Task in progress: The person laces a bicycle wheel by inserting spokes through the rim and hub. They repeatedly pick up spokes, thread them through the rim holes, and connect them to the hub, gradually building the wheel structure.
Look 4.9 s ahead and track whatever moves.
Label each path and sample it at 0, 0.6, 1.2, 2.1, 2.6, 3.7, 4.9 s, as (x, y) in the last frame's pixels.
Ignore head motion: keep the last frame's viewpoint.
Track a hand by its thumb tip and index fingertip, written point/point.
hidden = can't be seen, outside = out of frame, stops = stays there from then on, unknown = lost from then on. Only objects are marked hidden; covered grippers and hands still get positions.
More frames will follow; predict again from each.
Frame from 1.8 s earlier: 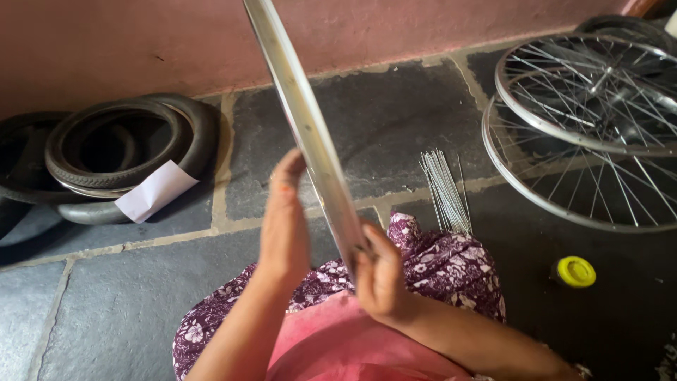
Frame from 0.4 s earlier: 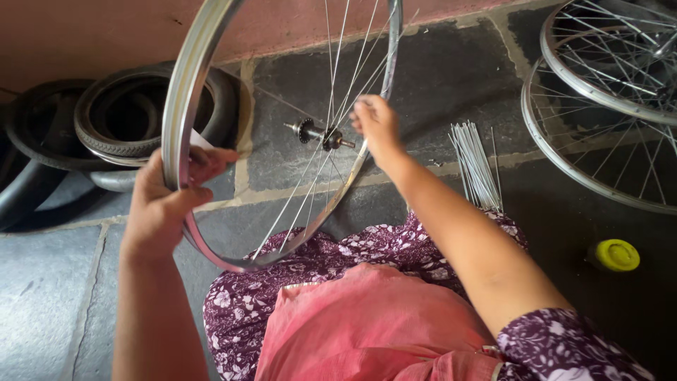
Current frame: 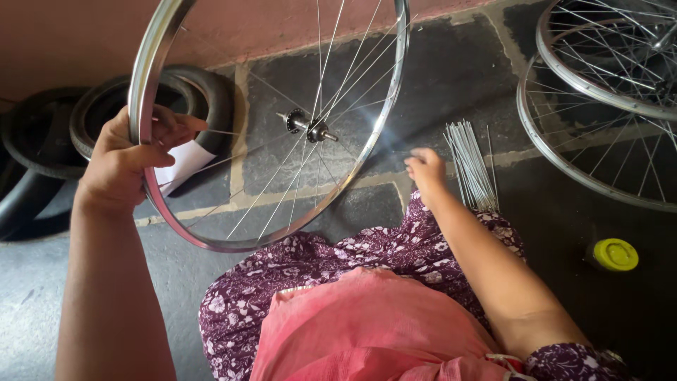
partly laced silver bicycle wheel: (296, 116) (307, 121) (314, 134) (309, 113) (302, 115) (303, 121) (283, 136)
left hand: (164, 167)/(168, 128) (223, 200)/(223, 157) (240, 215)/(237, 167) (231, 138)/(233, 99) (240, 185)/(239, 137) (257, 226)/(246, 191) (242, 241)/(244, 179)
right hand: (410, 159)/(411, 150) (326, 113)/(327, 90) (345, 139)/(348, 131) (342, 173)/(330, 157) (306, 125)/(290, 95) (304, 104)/(298, 93) (450, 167)/(452, 163)

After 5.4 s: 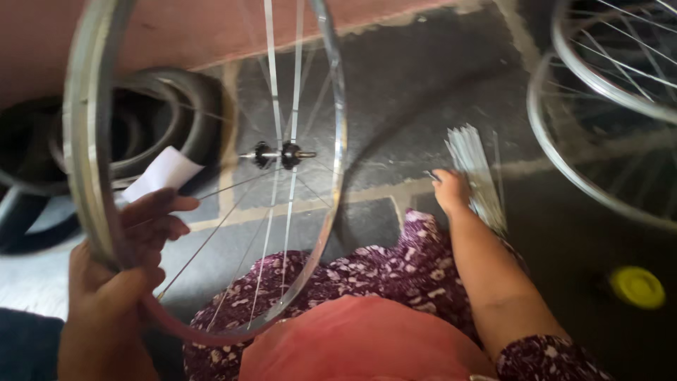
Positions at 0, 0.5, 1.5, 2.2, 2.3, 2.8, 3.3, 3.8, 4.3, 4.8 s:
partly laced silver bicycle wheel: (259, 150) (251, 153) (318, 159) (317, 152) (318, 155) (317, 160) (308, 169) (304, 170) (304, 169) (314, 160)
small metal spoke nipple: hidden (438, 175) hidden hidden hidden (428, 213) hidden hidden hidden hidden
left hand: (151, 276)/(168, 196) (145, 274)/(168, 191) (325, 234)/(350, 208) (358, 197)/(368, 205) (356, 204)/(367, 207) (344, 172)/(356, 167) (345, 175)/(358, 165) (339, 175)/(354, 161) (339, 174)/(357, 158) (344, 175)/(360, 164)
right hand: (432, 180)/(433, 170) (438, 171)/(442, 171) (375, 316)/(373, 309) (382, 326)/(380, 319) (379, 326)/(376, 319) (436, 219)/(434, 207) (347, 196)/(343, 189) (347, 215)/(328, 201) (360, 221)/(335, 192) (397, 266)/(401, 240)

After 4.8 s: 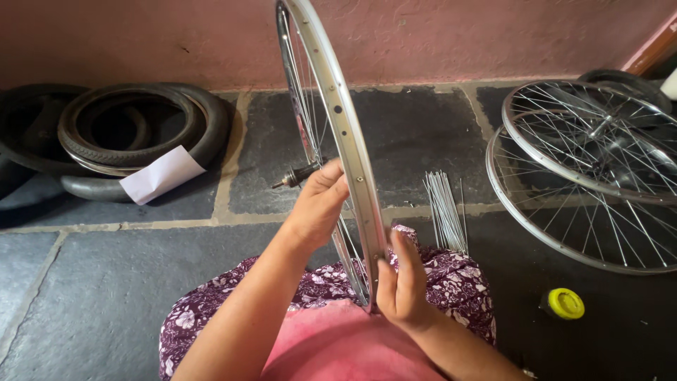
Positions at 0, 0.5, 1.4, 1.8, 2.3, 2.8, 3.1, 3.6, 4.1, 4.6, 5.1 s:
partly laced silver bicycle wheel: (331, 161) (325, 165) (328, 167) (325, 169) (313, 159) (274, 154) (277, 155) (263, 156) (308, 162) (316, 197) (324, 194)
left hand: (353, 176)/(365, 172) (342, 194)/(351, 187) (351, 211)/(359, 199) (344, 214)/(352, 202) (286, 146)/(270, 102) (188, 81)/(198, 16) (187, 82)/(200, 27) (180, 54)/(169, 28) (193, 187)/(193, 178) (241, 247)/(240, 239) (225, 250)/(245, 257)
right hand: (384, 258)/(393, 229) (379, 288)/(385, 263) (382, 293)/(389, 270) (379, 294)/(384, 271) (342, 292)/(348, 260) (344, 275)/(339, 259) (328, 274)/(328, 259) (320, 267)/(318, 266) (405, 199)/(418, 184) (407, 215)/(420, 198) (414, 205)/(426, 214)

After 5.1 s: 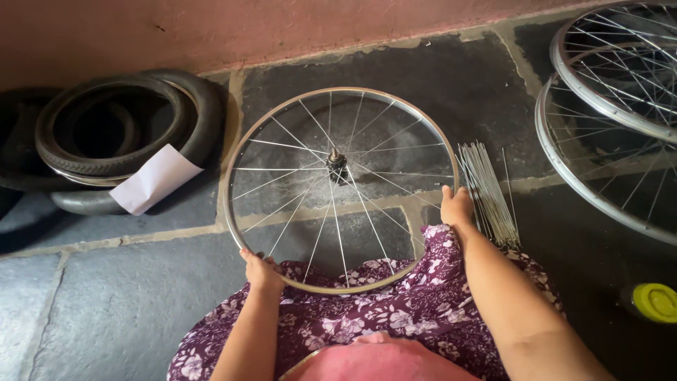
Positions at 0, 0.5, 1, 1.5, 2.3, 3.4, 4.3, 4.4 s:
partly laced silver bicycle wheel: (338, 178) (338, 146) (346, 168) (343, 156) (346, 164) (347, 165) (352, 112) (351, 106)
left hand: (240, 248)/(262, 253) (233, 240)/(251, 245) (254, 236)/(267, 243) (253, 233)/(259, 239) (268, 237)/(271, 246) (272, 237)/(270, 248) (310, 231)/(310, 233) (317, 232)/(323, 234)
right hand: (443, 180)/(456, 188) (463, 175)/(464, 177) (458, 181)/(459, 191) (461, 174)/(464, 179) (454, 181)/(460, 188) (456, 183)/(464, 189) (476, 79)/(488, 66) (476, 51)/(492, 30)

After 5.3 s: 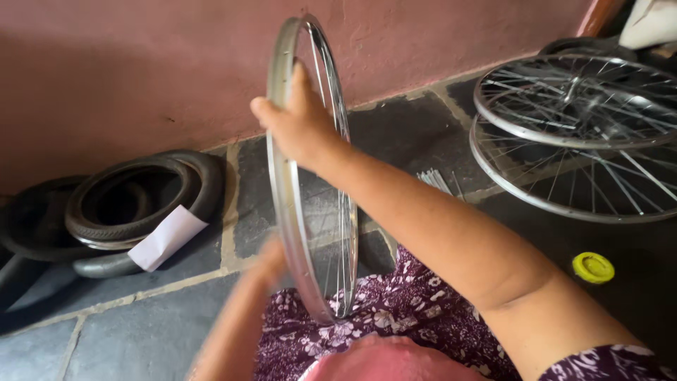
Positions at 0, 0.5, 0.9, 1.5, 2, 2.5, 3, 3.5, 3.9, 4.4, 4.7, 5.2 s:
partly laced silver bicycle wheel: (312, 169) (306, 186) (293, 191) (295, 189) (293, 190) (293, 190) (296, 189) (291, 204) stops
single steel spoke: (459, 186) (459, 186) (459, 186) (459, 186) (459, 174) (460, 163) (426, 172) (383, 185) (363, 195) (367, 195) (268, 219) (223, 257)
left hand: (305, 236)/(310, 234) (258, 71)/(250, 64) (244, 74)/(233, 71) (231, 75)/(222, 71) (225, 74)/(220, 70) (231, 85)/(227, 81) (234, 79)/(233, 63) (268, 202)/(263, 198) (282, 229)/(282, 224) (284, 222)/(284, 224) (208, 239)/(211, 236) (117, 300)/(123, 296)
right hand: (255, 103)/(285, 60) (380, 155)/(391, 144) (331, 158)/(347, 150) (455, 221)/(470, 218) (465, 226)/(464, 224) (446, 183)/(445, 178) (366, 192)/(368, 187) (343, 212)/(344, 206) (338, 217)/(340, 211) (336, 221)/(339, 199) (339, 210)/(339, 196) (341, 210)/(340, 197)

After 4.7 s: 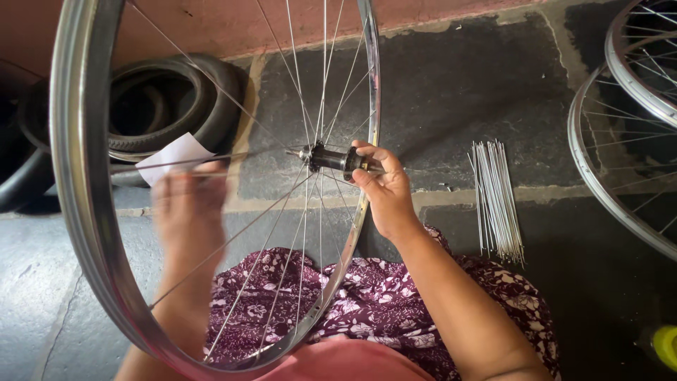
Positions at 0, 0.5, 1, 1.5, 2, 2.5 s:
single steel spoke: (259, 174) (227, 191) (259, 180) (257, 180) (266, 177) (267, 170)
left hand: (193, 181)/(198, 177) (117, 215)/(124, 212) (165, 190)/(172, 186) (167, 188)/(175, 186) (181, 178)/(188, 176) (206, 165)/(200, 159)

